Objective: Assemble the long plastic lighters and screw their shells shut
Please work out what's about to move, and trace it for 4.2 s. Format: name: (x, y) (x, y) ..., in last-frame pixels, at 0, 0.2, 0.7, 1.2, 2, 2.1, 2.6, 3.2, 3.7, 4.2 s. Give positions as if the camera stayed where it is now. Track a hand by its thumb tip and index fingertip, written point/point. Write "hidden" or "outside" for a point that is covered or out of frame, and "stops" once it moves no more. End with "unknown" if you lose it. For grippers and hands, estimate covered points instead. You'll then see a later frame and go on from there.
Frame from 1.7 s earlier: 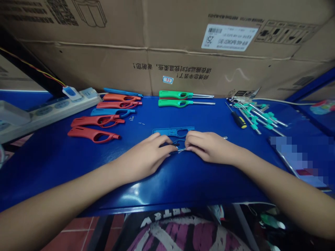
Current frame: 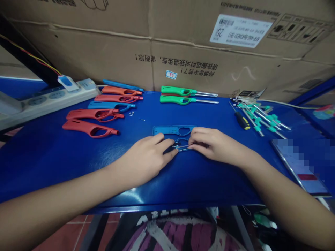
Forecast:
left hand: (169, 157)/(176, 151) (170, 156)/(177, 151) (167, 157)/(178, 152) (170, 154)/(180, 150) (169, 152)/(181, 151) (170, 153)/(181, 151) (173, 154)/(182, 148) (173, 156)/(181, 148) (173, 155)/(183, 150) (175, 156)/(184, 152)
right hand: (190, 146)/(190, 149) (188, 147)/(190, 150) (189, 147)/(190, 151) (188, 148)/(190, 151) (184, 148)/(185, 149) (184, 150)/(184, 149) (184, 148)/(186, 151) (190, 154)/(190, 156) (184, 151)/(186, 152) (185, 152)/(189, 153)

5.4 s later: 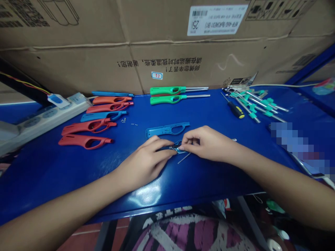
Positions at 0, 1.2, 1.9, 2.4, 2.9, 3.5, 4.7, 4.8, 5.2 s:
blue lighter body with metal nozzle: (177, 147) (177, 147) (177, 147) (177, 147) (177, 147) (168, 150) stops
small green plastic trigger: hidden hidden hidden hidden (187, 137) (173, 146) (172, 149) stops
left hand: (169, 157)/(180, 154) (167, 156)/(178, 151) (168, 155)/(176, 149) (166, 154)/(176, 145) (165, 153)/(173, 143) (165, 156)/(171, 146) (170, 154)/(170, 147) (170, 152)/(170, 149) (168, 153)/(168, 151)
right hand: (181, 148)/(185, 151) (207, 111)/(197, 107) (244, 104)/(246, 104) (246, 103)/(248, 103) (193, 137)/(194, 139) (180, 147)/(181, 148) (178, 152)/(176, 142) (178, 154)/(176, 145) (187, 150)/(180, 142)

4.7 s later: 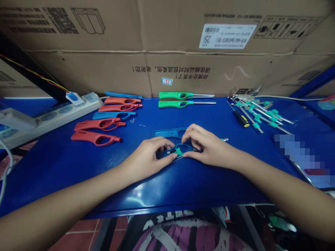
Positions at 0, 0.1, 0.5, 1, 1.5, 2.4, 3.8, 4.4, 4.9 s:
blue lighter body with metal nozzle: (177, 151) (177, 152) (177, 152) (178, 150) (177, 150) (185, 147) stops
small green plastic trigger: (178, 151) (178, 152) (176, 151) (177, 150) (177, 151) (186, 146) stops
left hand: (177, 156)/(176, 150) (177, 154)/(176, 152) (174, 155)/(174, 153) (171, 151)/(175, 150) (172, 150)/(174, 151) (170, 153)/(181, 143) stops
right hand: (184, 154)/(183, 145) (184, 156)/(182, 148) (192, 153)/(186, 145) (193, 150)/(195, 150) (192, 151)/(194, 150) (203, 149)/(208, 149) (246, 107)/(248, 108) (249, 107)/(250, 108) (254, 104)/(256, 104)

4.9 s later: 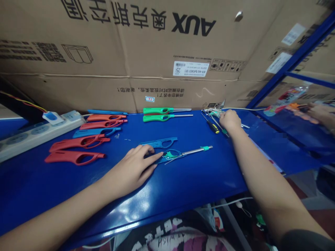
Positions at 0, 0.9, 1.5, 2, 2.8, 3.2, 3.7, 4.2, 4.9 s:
clear lighter gas tank: hidden (184, 120) (155, 151) (149, 154) (152, 154) (151, 153) (152, 157) stops
left hand: (154, 164)/(165, 155) (161, 166)/(167, 154) (155, 153)/(163, 152) (160, 160)/(154, 159) (157, 154)/(159, 157) (153, 151)/(159, 156) (157, 159)/(162, 154) stops
right hand: (221, 115)/(223, 115) (191, 113)/(190, 112) (166, 158)/(163, 155) (173, 164)/(170, 163) (176, 159)/(176, 160) (169, 155)/(172, 153) (167, 158)/(168, 160) stops

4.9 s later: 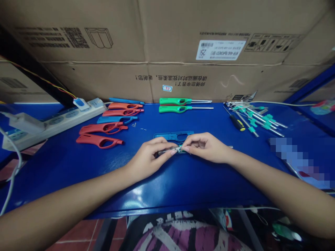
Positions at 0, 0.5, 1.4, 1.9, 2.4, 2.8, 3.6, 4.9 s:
left hand: (175, 152)/(179, 147) (176, 152)/(180, 149) (177, 153)/(181, 147) (176, 152)/(178, 149) (177, 151)/(179, 149) (176, 151)/(178, 148) (167, 154)/(169, 151) (167, 153)/(170, 151)
right hand: (182, 150)/(182, 151) (182, 150)/(183, 152) (181, 149)/(183, 150) (181, 146)/(183, 147) (179, 149)/(182, 149) (180, 145)/(183, 146) (182, 145)/(177, 146) (186, 161)/(173, 150)

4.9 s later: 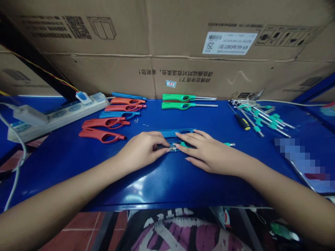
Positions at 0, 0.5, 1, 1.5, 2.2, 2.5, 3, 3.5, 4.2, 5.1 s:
blue lighter body with metal nozzle: (174, 148) (178, 146) (184, 145) (185, 145) (187, 145) (190, 146) (189, 147) (183, 150) (180, 148) (183, 141)
blue lighter shell cover half: (173, 133) (173, 133) (173, 133) (173, 133) (174, 133) (183, 125) (186, 136) (183, 146) (180, 144) (186, 138)
small green plastic trigger: (183, 144) (186, 144) (185, 144) (185, 144) (187, 144) (189, 145) (190, 145) hidden hidden hidden
clear lighter gas tank: (169, 149) (169, 147) hidden hidden hidden (179, 149) (176, 149) hidden hidden hidden
left hand: (169, 150)/(172, 148) (168, 150)/(170, 145) (175, 158)/(185, 150) (173, 156)/(184, 151) (172, 153)/(186, 147) (175, 154)/(187, 144) (171, 145)/(178, 133) (175, 154)/(178, 143) (171, 152)/(175, 143) (173, 143)/(175, 141)
right hand: (188, 159)/(175, 147) (193, 148)/(188, 143) (194, 146)/(195, 146) (199, 143)/(200, 143) (196, 133)/(190, 132) (196, 132)/(196, 133) (197, 133)/(194, 130) (191, 152)/(189, 142) (189, 150)/(186, 141) (195, 139)/(196, 139)

